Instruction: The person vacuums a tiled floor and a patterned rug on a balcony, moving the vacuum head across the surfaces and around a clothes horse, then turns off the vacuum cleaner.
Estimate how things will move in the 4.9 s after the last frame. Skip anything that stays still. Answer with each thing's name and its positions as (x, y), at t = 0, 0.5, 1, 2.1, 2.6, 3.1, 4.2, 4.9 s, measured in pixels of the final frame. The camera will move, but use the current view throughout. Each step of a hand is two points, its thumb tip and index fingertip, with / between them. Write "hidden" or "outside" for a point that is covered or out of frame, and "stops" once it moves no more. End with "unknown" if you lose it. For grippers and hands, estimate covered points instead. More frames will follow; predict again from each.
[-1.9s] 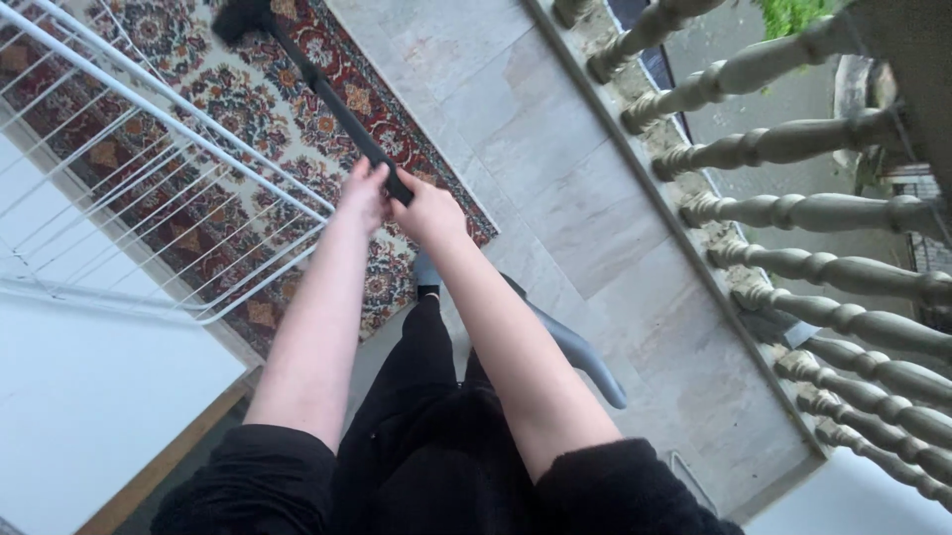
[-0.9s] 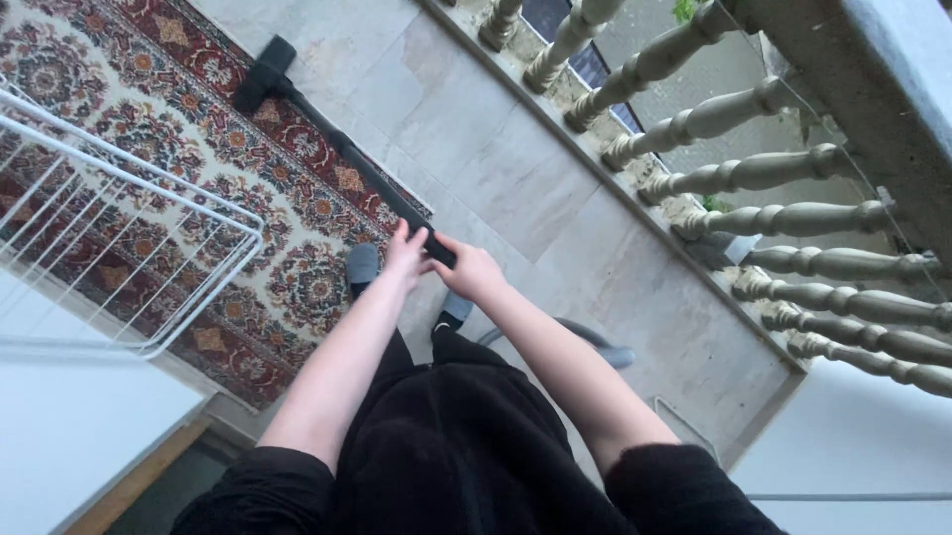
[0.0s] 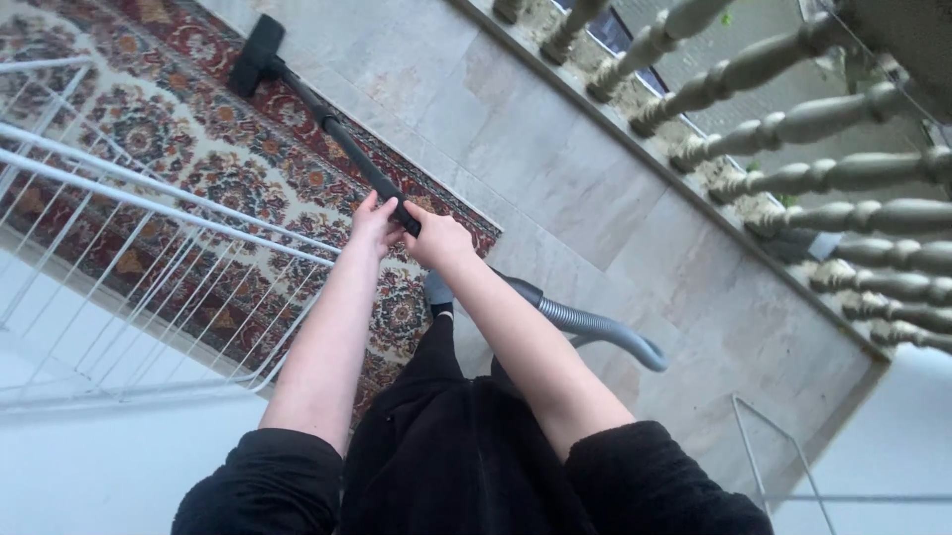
black vacuum wand with floor head: (345, 143) (383, 178) (511, 245) (566, 199) (580, 191) (579, 193) (610, 259) (639, 352)
left hand: (398, 195)/(375, 188) (427, 217)/(401, 209) (546, 289)/(518, 274) (583, 248)/(551, 231) (592, 243)/(561, 226) (591, 246)/(559, 227) (611, 319)/(586, 290) (621, 415)/(608, 376)
right hand: (404, 235)/(406, 204) (441, 267)/(442, 237) (578, 356)/(577, 326) (619, 299)/(620, 272) (629, 288)/(630, 262) (625, 290)/(626, 265) (634, 384)/(641, 358) (630, 482)/(645, 462)

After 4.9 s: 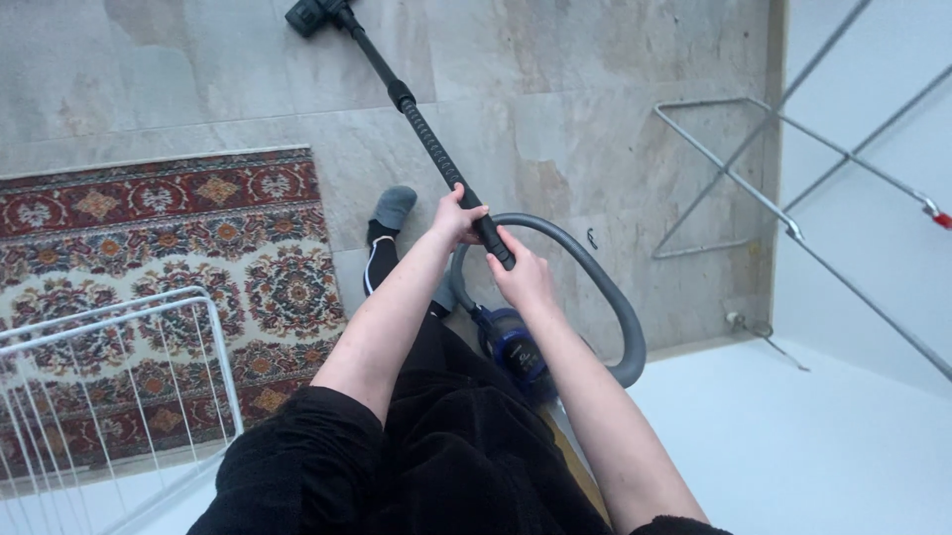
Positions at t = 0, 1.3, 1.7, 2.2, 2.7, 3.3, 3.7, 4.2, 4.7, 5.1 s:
black vacuum wand with floor head: (422, 131) (441, 88) (446, 103) (492, 155) (519, 175) (511, 72) (515, 67) (550, 77) (571, 103) (578, 76)
left hand: (488, 208)/(457, 184) (467, 184)/(447, 152) (458, 178)/(436, 163) (497, 228)/(475, 207) (515, 252)/(496, 230) (494, 160)/(482, 143) (501, 165)/(485, 140) (526, 175)/(512, 153) (546, 194)/(532, 172) (548, 152)/(545, 128)
right hand: (491, 257)/(499, 227) (448, 219)/(468, 200) (441, 241)/(450, 215) (484, 297)/(491, 274) (502, 321)/(519, 288) (481, 202)/(505, 175) (480, 208)/(486, 201) (517, 221)/(515, 223) (543, 243)/(543, 247) (551, 199)/(560, 191)

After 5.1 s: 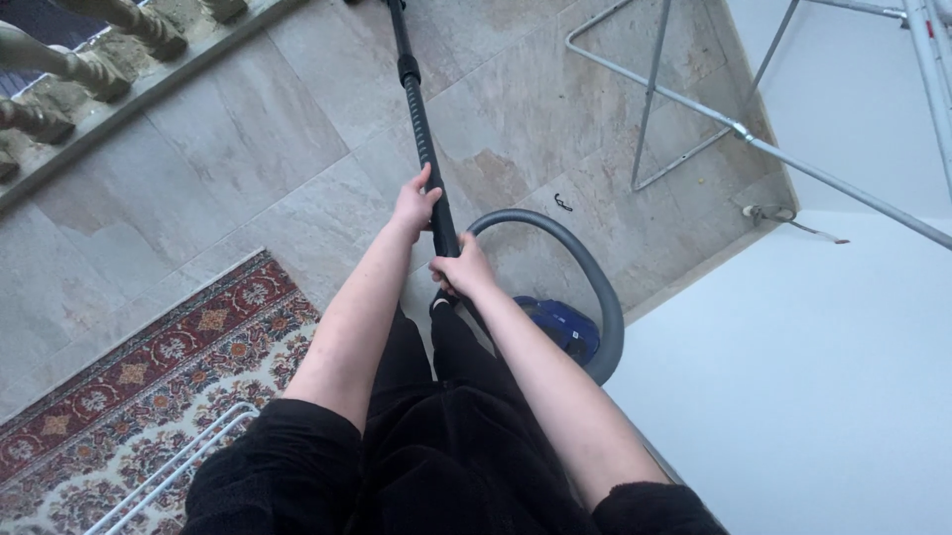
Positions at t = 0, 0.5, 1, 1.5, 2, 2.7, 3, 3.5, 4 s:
black vacuum wand with floor head: (419, 119) (422, 156) (390, 213) (324, 226) (250, 227) (362, 181) (392, 179) (415, 187) (411, 192)
left hand: (441, 188)/(430, 165) (458, 212)/(466, 214) (456, 278)/(468, 279) (398, 304)/(411, 286) (348, 278)/(357, 263) (441, 234)/(450, 215) (454, 223)/(462, 206) (477, 225)/(485, 212) (468, 230)/(484, 216)
right hand: (433, 267)/(446, 246) (462, 314)/(470, 256) (474, 392)/(466, 322) (431, 393)/(416, 332) (379, 365)/(351, 314) (496, 313)/(468, 261) (512, 298)/(486, 248) (542, 302)/(514, 251) (558, 306)/(527, 254)

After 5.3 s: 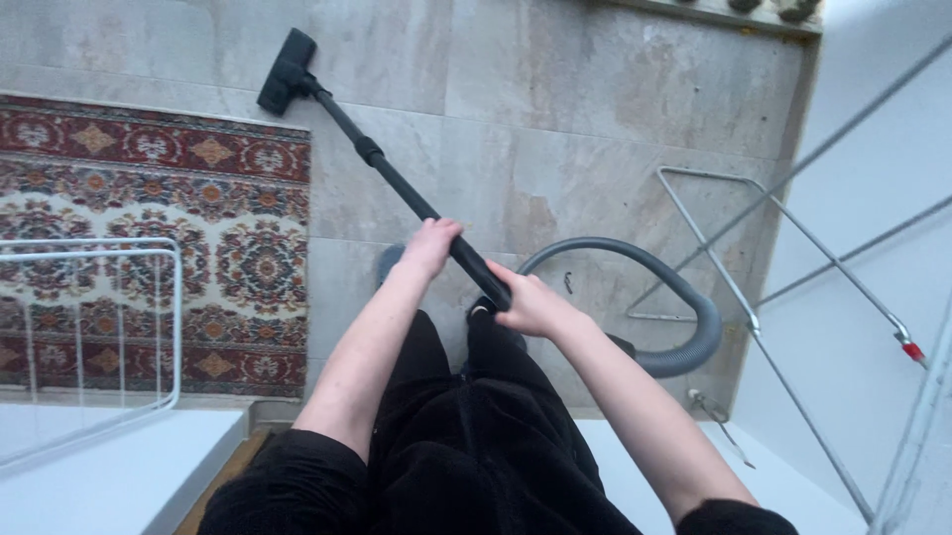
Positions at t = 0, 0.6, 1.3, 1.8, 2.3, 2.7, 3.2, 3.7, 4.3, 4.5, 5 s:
black vacuum wand with floor head: (397, 183) (213, 143) (220, 191) (344, 262) (386, 269) (392, 265) (403, 282) (425, 303) (427, 313) (428, 311) (421, 305)
left hand: (442, 258)/(459, 240) (277, 181)/(281, 179) (305, 268)/(313, 237) (393, 297)/(403, 262) (451, 317)/(464, 295) (439, 323)/(456, 305) (441, 338)/(460, 321) (449, 344)/(467, 330) (443, 362)/(462, 352) stops
right hand: (496, 319)/(483, 261) (312, 257)/(287, 209) (315, 322)/(313, 265) (441, 398)/(430, 339) (497, 391)/(484, 336) (460, 356)/(460, 348) (462, 410)/(464, 405) (473, 411)/(474, 411) (480, 394)/(492, 400) (494, 389)/(491, 391) (484, 384)/(483, 390)

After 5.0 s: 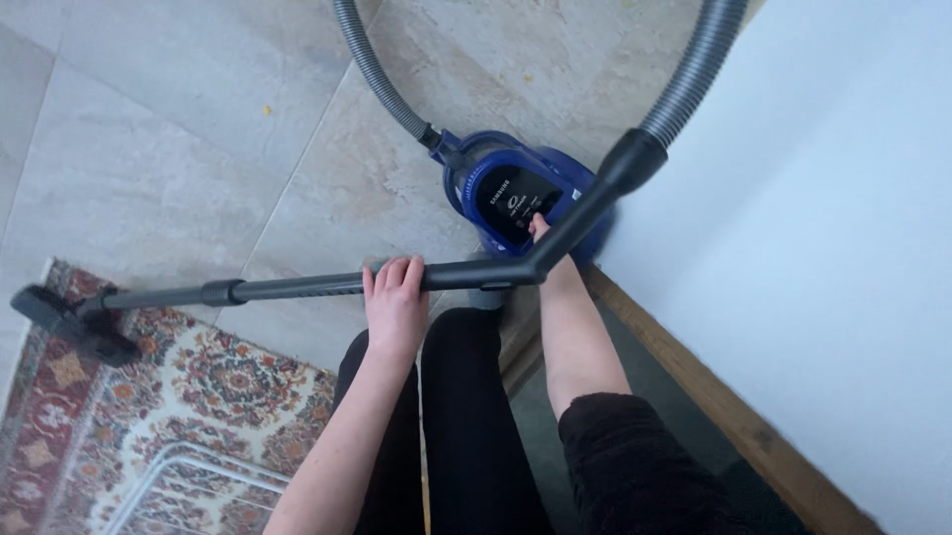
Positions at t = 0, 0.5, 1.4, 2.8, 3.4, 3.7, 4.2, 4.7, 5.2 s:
black vacuum wand with floor head: (286, 287) (249, 318) outside outside outside outside outside outside outside
blue vacuum cleaner canister: (521, 202) (513, 221) (450, 269) (226, 319) (96, 405) (97, 402) outside outside outside
left hand: (423, 293)/(420, 261) (395, 327)/(394, 300) (200, 491)/(190, 475) outside outside outside outside outside outside
right hand: (536, 222)/(543, 227) (525, 213)/(533, 223) (480, 275)/(513, 274) (258, 333)/(258, 344) (126, 407)/(131, 413) (110, 413)/(145, 424) outside/(3, 496) outside outside

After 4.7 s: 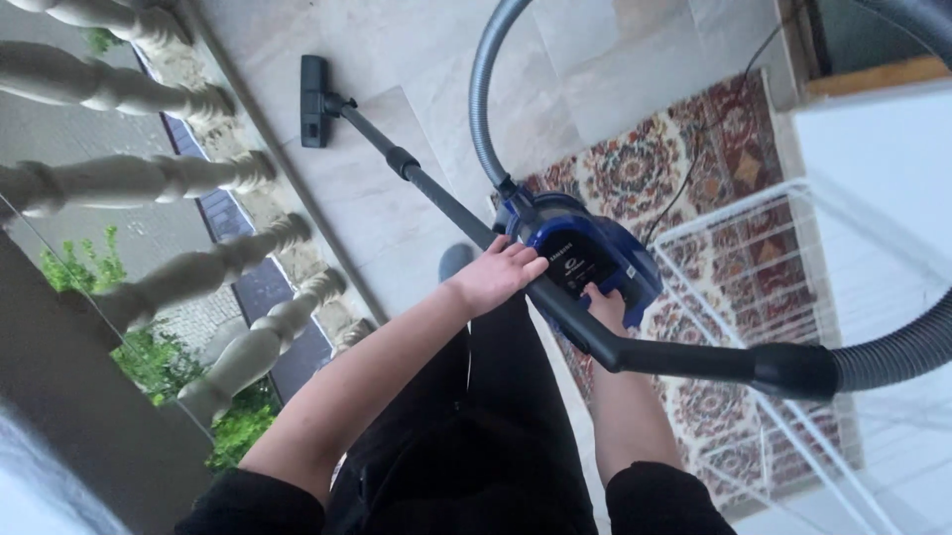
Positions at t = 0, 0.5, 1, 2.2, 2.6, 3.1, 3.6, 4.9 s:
black vacuum wand with floor head: (442, 198) (452, 280) (468, 319) (497, 290) (477, 296) (449, 298) (374, 224) (232, 37)
blue vacuum cleaner canister: (580, 269) (581, 333) (598, 365) (580, 316) (580, 316) (580, 316) (580, 316) hidden
left hand: (532, 275)/(536, 269) (531, 345)/(536, 343) (540, 386)/(543, 383) (591, 357)/(591, 352) (554, 372)/(574, 364) (521, 380)/(545, 364) (426, 267)/(414, 251) (302, 105)/(282, 107)
right hand: (590, 283)/(593, 291) (583, 351)/(595, 360) (599, 381)/(608, 384) (571, 348)/(584, 345) (579, 440)/(585, 376) (559, 451)/(555, 391) (452, 345)/(451, 294) (282, 141)/(303, 104)

